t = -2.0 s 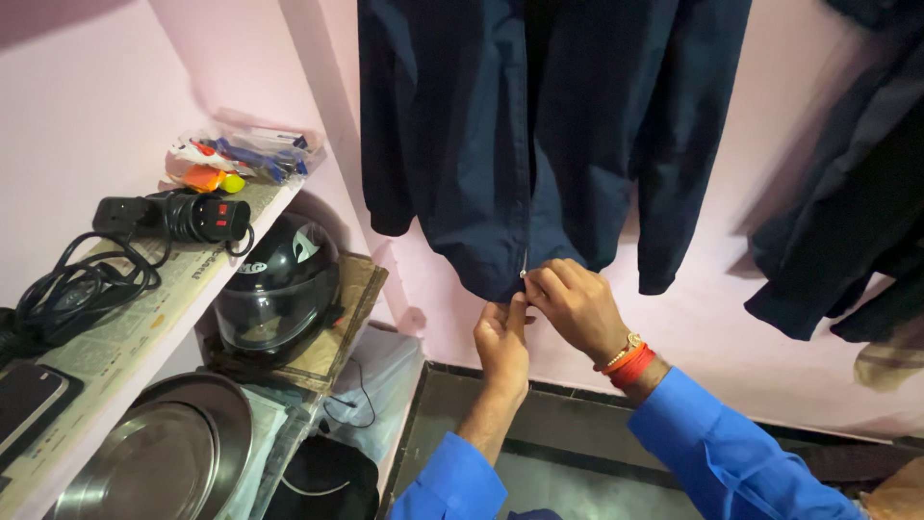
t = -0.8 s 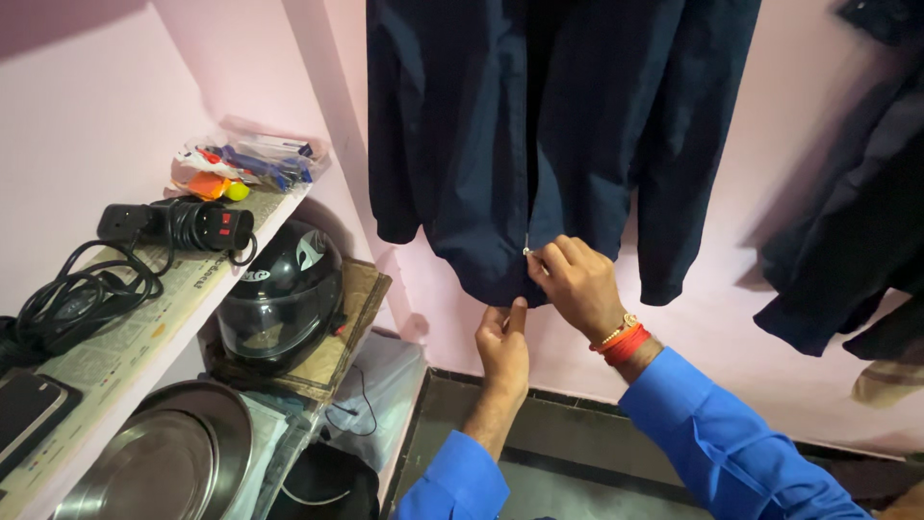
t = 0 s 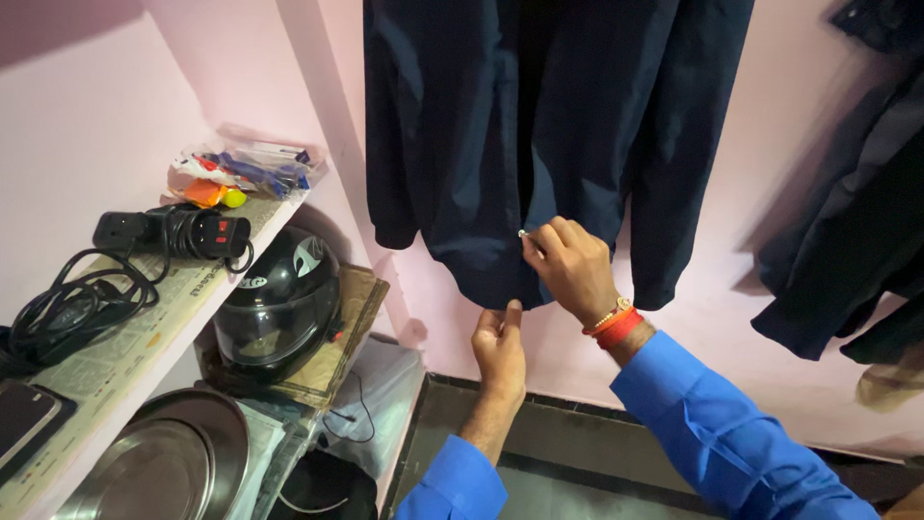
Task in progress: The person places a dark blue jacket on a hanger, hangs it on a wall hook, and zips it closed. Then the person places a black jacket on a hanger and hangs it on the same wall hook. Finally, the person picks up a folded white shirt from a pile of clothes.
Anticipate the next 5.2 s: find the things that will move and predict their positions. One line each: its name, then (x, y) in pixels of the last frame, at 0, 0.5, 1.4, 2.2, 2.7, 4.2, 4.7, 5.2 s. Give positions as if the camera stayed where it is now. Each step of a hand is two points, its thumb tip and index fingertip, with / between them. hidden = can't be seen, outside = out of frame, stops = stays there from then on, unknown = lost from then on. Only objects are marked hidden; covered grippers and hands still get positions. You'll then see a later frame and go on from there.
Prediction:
dark blue zip jacket: (543, 104) (534, 114) (527, 96) (524, 88) (527, 90) (520, 75) (521, 61) (526, 54)
left hand: (515, 304)/(518, 315) (504, 292)/(507, 305) (504, 238)/(504, 257) (501, 250)/(503, 262) (499, 263)/(501, 275) (490, 259)/(489, 268) (471, 243)/(453, 260) (494, 123)/(469, 119)
right hand: (523, 238)/(541, 245) (515, 206)/(529, 211) (508, 165)/(517, 170) (510, 147)/(526, 156) (510, 138)/(525, 145) (502, 79)/(519, 88) (484, 76)/(499, 81) (480, 72)/(491, 71)

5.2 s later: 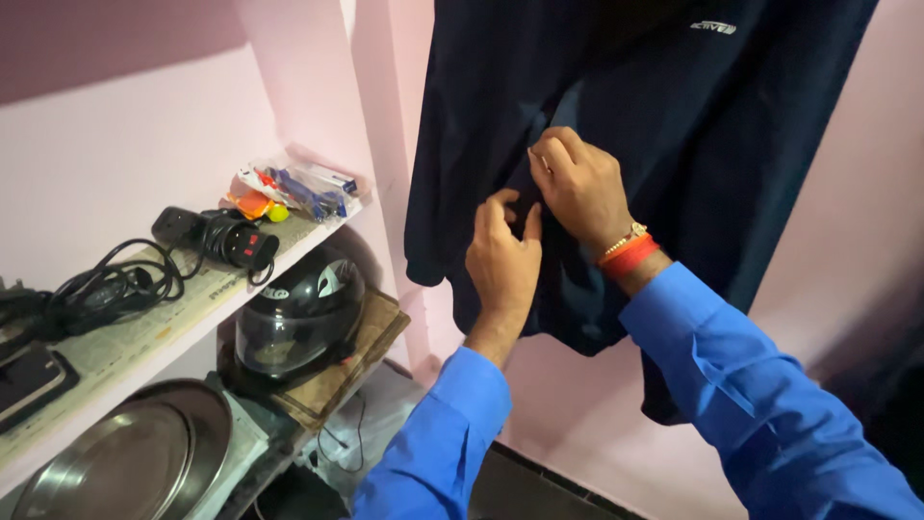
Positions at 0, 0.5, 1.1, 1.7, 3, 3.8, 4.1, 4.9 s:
dark blue zip jacket: (585, 144) (593, 139) (595, 121) (588, 139) (598, 139) (602, 126) (607, 120) (614, 119)
left hand: (538, 205)/(513, 197) (545, 187)/(531, 190) (544, 181)/(528, 178) (546, 188)/(531, 191) (552, 185)/(539, 192) (561, 185)/(545, 195) (568, 128)/(540, 122) (577, 96)/(563, 103)
right hand: (531, 153)/(543, 155) (538, 168)/(550, 165) (543, 169)/(549, 162) (551, 178)/(551, 159) (554, 166)/(564, 157) (572, 80)/(590, 80) (573, 85)/(585, 85) (586, 49)/(598, 42)

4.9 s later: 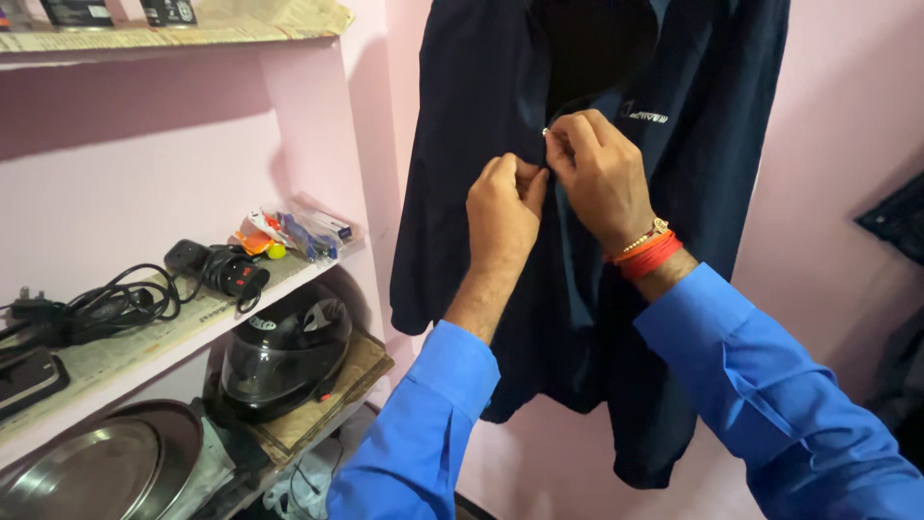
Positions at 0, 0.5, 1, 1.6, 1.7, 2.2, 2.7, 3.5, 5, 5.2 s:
dark blue zip jacket: (575, 195) (573, 184) (574, 176) (576, 171) (577, 169) (573, 165) (578, 172) (587, 174) (557, 153) (552, 167)
left hand: (544, 173)/(532, 179) (548, 170)/(536, 177) (546, 173)/(532, 181) (551, 181)/(540, 187) (553, 182)/(539, 188) (549, 186)/(539, 196) (566, 184)/(558, 184) (649, 221)/(640, 212) (508, 305)/(510, 298) (485, 330)/(486, 323)
right hand: (548, 136)/(557, 132) (559, 78)/(572, 78) (564, 34)/(582, 34) outside/(590, 7) outside outside (608, 44)/(620, 35) (823, 114)/(834, 108) (485, 225)/(484, 200) (466, 175)/(462, 138)

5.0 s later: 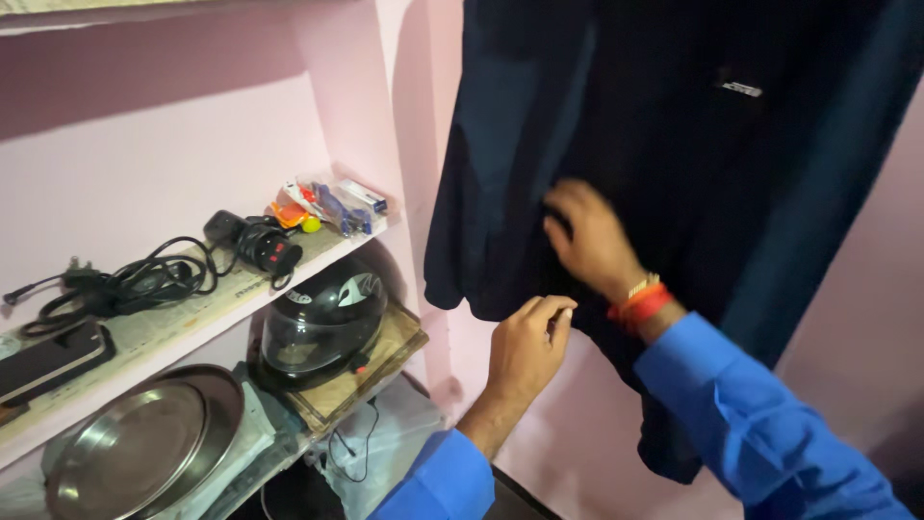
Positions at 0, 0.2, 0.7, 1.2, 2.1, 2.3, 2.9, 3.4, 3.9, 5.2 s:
dark blue zip jacket: (642, 144) (638, 160) (650, 173) (646, 173) (604, 178) (605, 180) (593, 182) (591, 182) (598, 181) (639, 194)
left hand: (569, 315)/(571, 307) (540, 339)/(541, 331) (487, 335)/(486, 329) (502, 292)/(474, 264) (469, 323)/(478, 314) (467, 327)/(476, 324) (465, 319)/(467, 315) (465, 318)/(456, 321) (465, 320)/(453, 327) (457, 309)/(447, 297)
right hand: (548, 222)/(548, 193) (531, 166)/(531, 123) (498, 319)/(493, 310) (526, 302)/(523, 298) (475, 318)/(479, 287) (477, 328)/(470, 289) (471, 317)/(469, 300) (464, 308)/(472, 299) (470, 273)/(476, 267) (675, 276)/(679, 265)

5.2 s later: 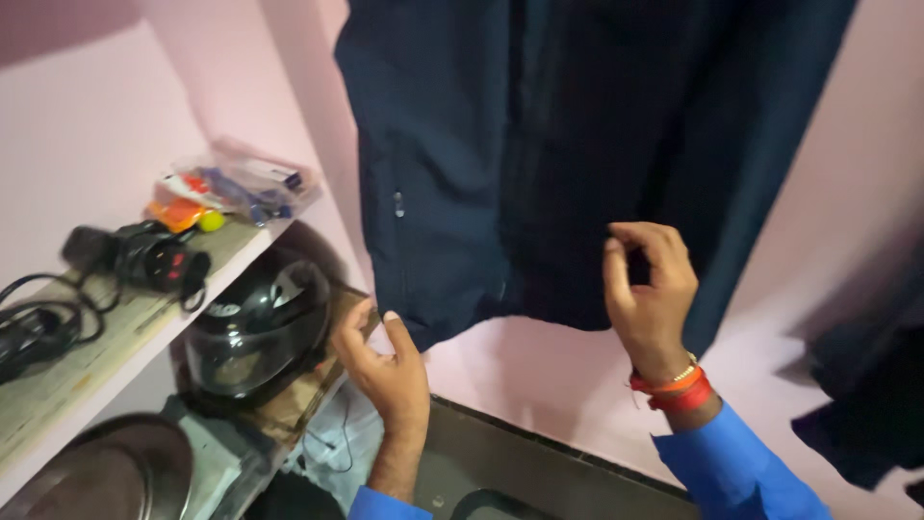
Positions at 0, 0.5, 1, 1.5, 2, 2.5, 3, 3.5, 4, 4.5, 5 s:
dark blue zip jacket: (563, 152) (607, 130) (616, 128) (592, 155) (613, 154) (617, 143) (581, 151) (581, 151) (581, 151) hidden hidden
left hand: (390, 317)/(376, 306) (631, 273)/(613, 256) (631, 244)/(622, 248) (595, 278)/(590, 277) (628, 282)/(619, 280) (619, 314)/(612, 308) (534, 443)/(531, 435) outside outside outside unknown
right hand: (614, 241)/(617, 229) (697, 267)/(719, 232) (691, 270)/(695, 247) (648, 272)/(624, 279) (654, 283)/(639, 292) (647, 292)/(654, 274) (558, 476)/(552, 460) outside outside outside unknown

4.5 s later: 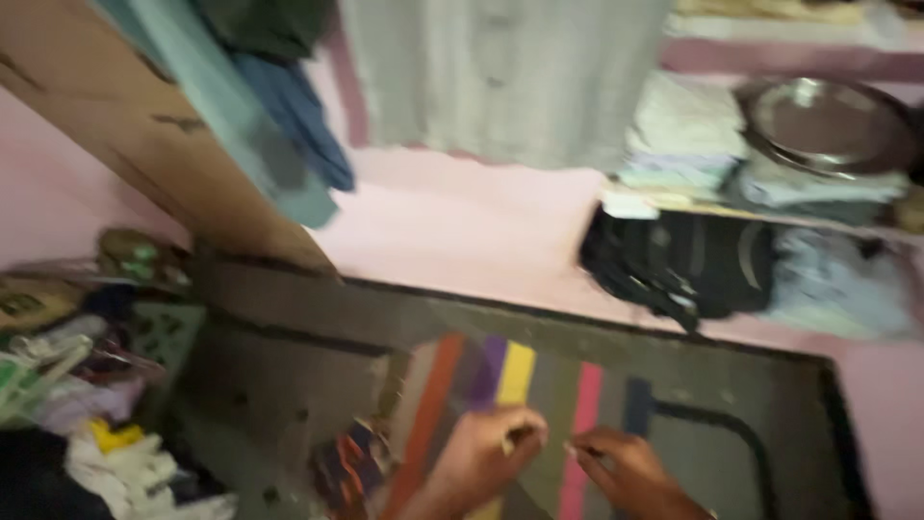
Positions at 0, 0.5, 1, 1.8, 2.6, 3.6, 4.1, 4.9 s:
black jacket: (36, 474) (36, 474) (36, 474) (100, 358) (105, 352) (77, 344) (130, 355) (150, 371)
left hand: (544, 443)/(541, 432) (281, 421)/(281, 411) (123, 378)/(127, 374) (169, 361)/(165, 352) (156, 353)/(161, 357) (147, 322)/(146, 319) (126, 348)/(134, 349) (166, 397)/(189, 392)
right hand: (574, 450)/(568, 435) (301, 442)/(306, 434) (159, 368)/(164, 362) (179, 354)/(188, 350) (202, 365)/(210, 360) (193, 363)/(201, 359) (223, 386)/(231, 380) (197, 396)/(208, 375)

